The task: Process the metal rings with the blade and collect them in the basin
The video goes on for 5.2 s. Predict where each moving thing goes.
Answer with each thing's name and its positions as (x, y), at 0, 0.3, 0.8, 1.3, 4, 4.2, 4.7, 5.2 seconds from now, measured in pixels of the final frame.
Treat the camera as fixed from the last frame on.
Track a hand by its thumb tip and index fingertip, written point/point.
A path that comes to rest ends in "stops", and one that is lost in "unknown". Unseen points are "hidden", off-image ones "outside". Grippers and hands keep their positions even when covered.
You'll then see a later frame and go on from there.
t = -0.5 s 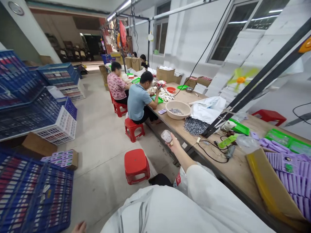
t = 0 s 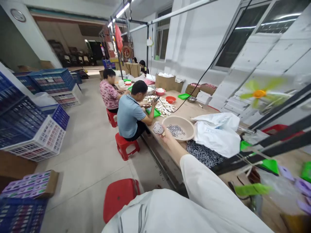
clear jar with cream lid: (158, 128) (160, 119) (159, 132) hidden (161, 118) stops
red plastic stool: (121, 197) (121, 197) hidden hidden hidden (152, 177) (154, 175) (156, 173)
right hand: (163, 125)/(160, 127) (161, 116)/(159, 119) (155, 135)/(159, 129) (170, 134)/(176, 133) unknown

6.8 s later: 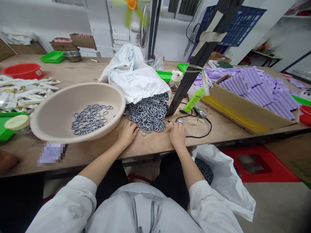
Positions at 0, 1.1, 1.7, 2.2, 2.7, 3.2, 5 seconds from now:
small white-handled blade: (172, 124) (143, 139) (138, 136) (135, 142) (142, 131) (135, 136) (137, 139)
first handful of metal rings: hidden (136, 140) (131, 139) (131, 139) (128, 143) (126, 140) (128, 141)
left hand: (138, 128)/(138, 129) (133, 142)/(136, 145) (132, 141)/(134, 146) (130, 142)/(132, 145) (127, 146)/(128, 152) (121, 137)/(126, 140) unknown
right hand: (173, 127)/(172, 124) (137, 140)/(136, 140) (130, 135)/(132, 139) (131, 143)/(136, 150) (137, 131)/(139, 131) (128, 135)/(129, 139) (130, 138)/(132, 142)

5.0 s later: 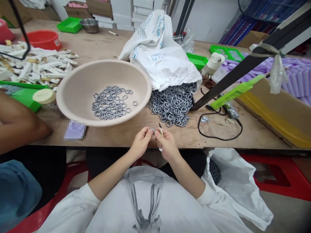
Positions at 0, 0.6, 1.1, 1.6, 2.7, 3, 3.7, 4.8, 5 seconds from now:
small white-handled blade: (161, 132) (156, 138) (166, 126) (169, 126) (166, 131) (156, 139) (167, 133) (156, 142) (156, 143)
first handful of metal rings: (152, 132) (151, 135) (150, 139) (145, 141) (152, 136) (151, 136) (149, 139) (152, 139) (152, 140)
right hand: (156, 131)/(155, 133) (155, 138)/(155, 144) (163, 126)/(164, 126) (164, 125)/(164, 128) (160, 131)/(154, 136) (151, 141)/(154, 146) (161, 130)/(160, 136) (152, 143)/(154, 148) (154, 141)/(156, 146)

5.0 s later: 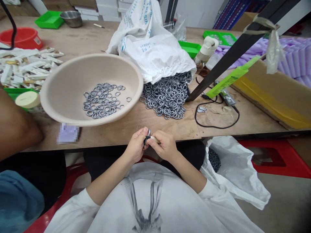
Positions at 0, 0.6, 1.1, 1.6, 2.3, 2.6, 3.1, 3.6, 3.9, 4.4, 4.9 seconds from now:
small white-handled blade: (152, 138) (160, 115) (156, 130) (152, 132) (159, 119) (156, 129) (152, 134) (152, 129) (156, 114) (157, 127) (152, 136)
first handful of metal rings: (147, 135) (137, 137) (148, 133) (147, 134) (141, 136) (147, 131) (147, 135) (146, 138) (145, 138) (147, 131) (146, 135)
left hand: (150, 128)/(147, 138) (140, 127)/(142, 131) (152, 125)/(150, 134) (151, 125)/(147, 136) (145, 126)/(148, 127) (149, 127)/(149, 135) (150, 127)/(146, 136) (151, 132)/(146, 143) (148, 131)/(149, 135) (148, 126)/(147, 136) (145, 126)/(146, 137)
right hand: (149, 136)/(152, 141) (157, 116)/(157, 116) (149, 128)/(150, 126) (149, 134)/(153, 140) (153, 119)/(153, 122) (149, 129)/(149, 127) (148, 136)/(153, 142) (151, 128)/(155, 136) (157, 116)/(158, 115) (149, 128)/(149, 129) (149, 137)/(151, 143)

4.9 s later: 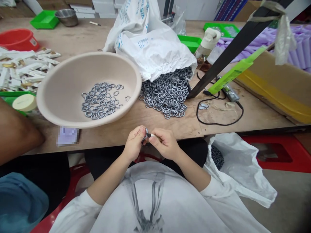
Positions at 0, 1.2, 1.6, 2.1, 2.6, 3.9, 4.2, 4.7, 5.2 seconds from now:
small white-handled blade: (152, 136) (161, 128) (157, 139) (159, 134) (163, 130) (162, 129) (159, 135) (159, 125) (171, 120)
first handful of metal rings: (146, 135) (148, 137) (147, 137) (151, 138) (153, 137) (149, 136) (148, 135) (154, 140) (152, 134)
left hand: (145, 126)/(146, 137) (148, 128)/(148, 140) (148, 128)/(148, 139) (150, 132)/(150, 143) (153, 129)/(151, 140) (154, 127)/(150, 138) (152, 126)/(148, 137) (156, 132)/(151, 144) (153, 128)/(149, 139)
right hand: (149, 137)/(151, 143) (157, 131)/(154, 135) (149, 142)/(153, 147) (154, 136)/(153, 131) (155, 131)/(152, 131) (154, 128)/(150, 129) (153, 136)/(154, 139) (158, 128)/(158, 135) (163, 117)/(163, 123)

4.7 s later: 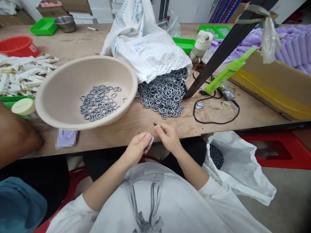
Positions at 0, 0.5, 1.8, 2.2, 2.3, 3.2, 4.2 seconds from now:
small white-handled blade: (156, 126) (167, 120) (156, 129) (154, 132) (152, 136) (163, 125) (162, 126)
first handful of metal rings: (151, 140) (148, 134) hidden hidden hidden hidden hidden
second handful of metal rings: hidden hidden (148, 130) (145, 130) (146, 131) (154, 146) (147, 128)
left hand: (152, 132)/(148, 144) (149, 128)/(146, 139) (147, 125)/(149, 138) (146, 123)/(146, 139) (145, 122)/(144, 138) (155, 138)/(148, 153) (147, 125)/(147, 131)
right hand: (155, 128)/(155, 135) (159, 118)/(160, 123) (149, 131)/(147, 127) (153, 131)/(152, 136) (148, 138)/(151, 143) (158, 125)/(163, 134) (150, 126)/(151, 127)

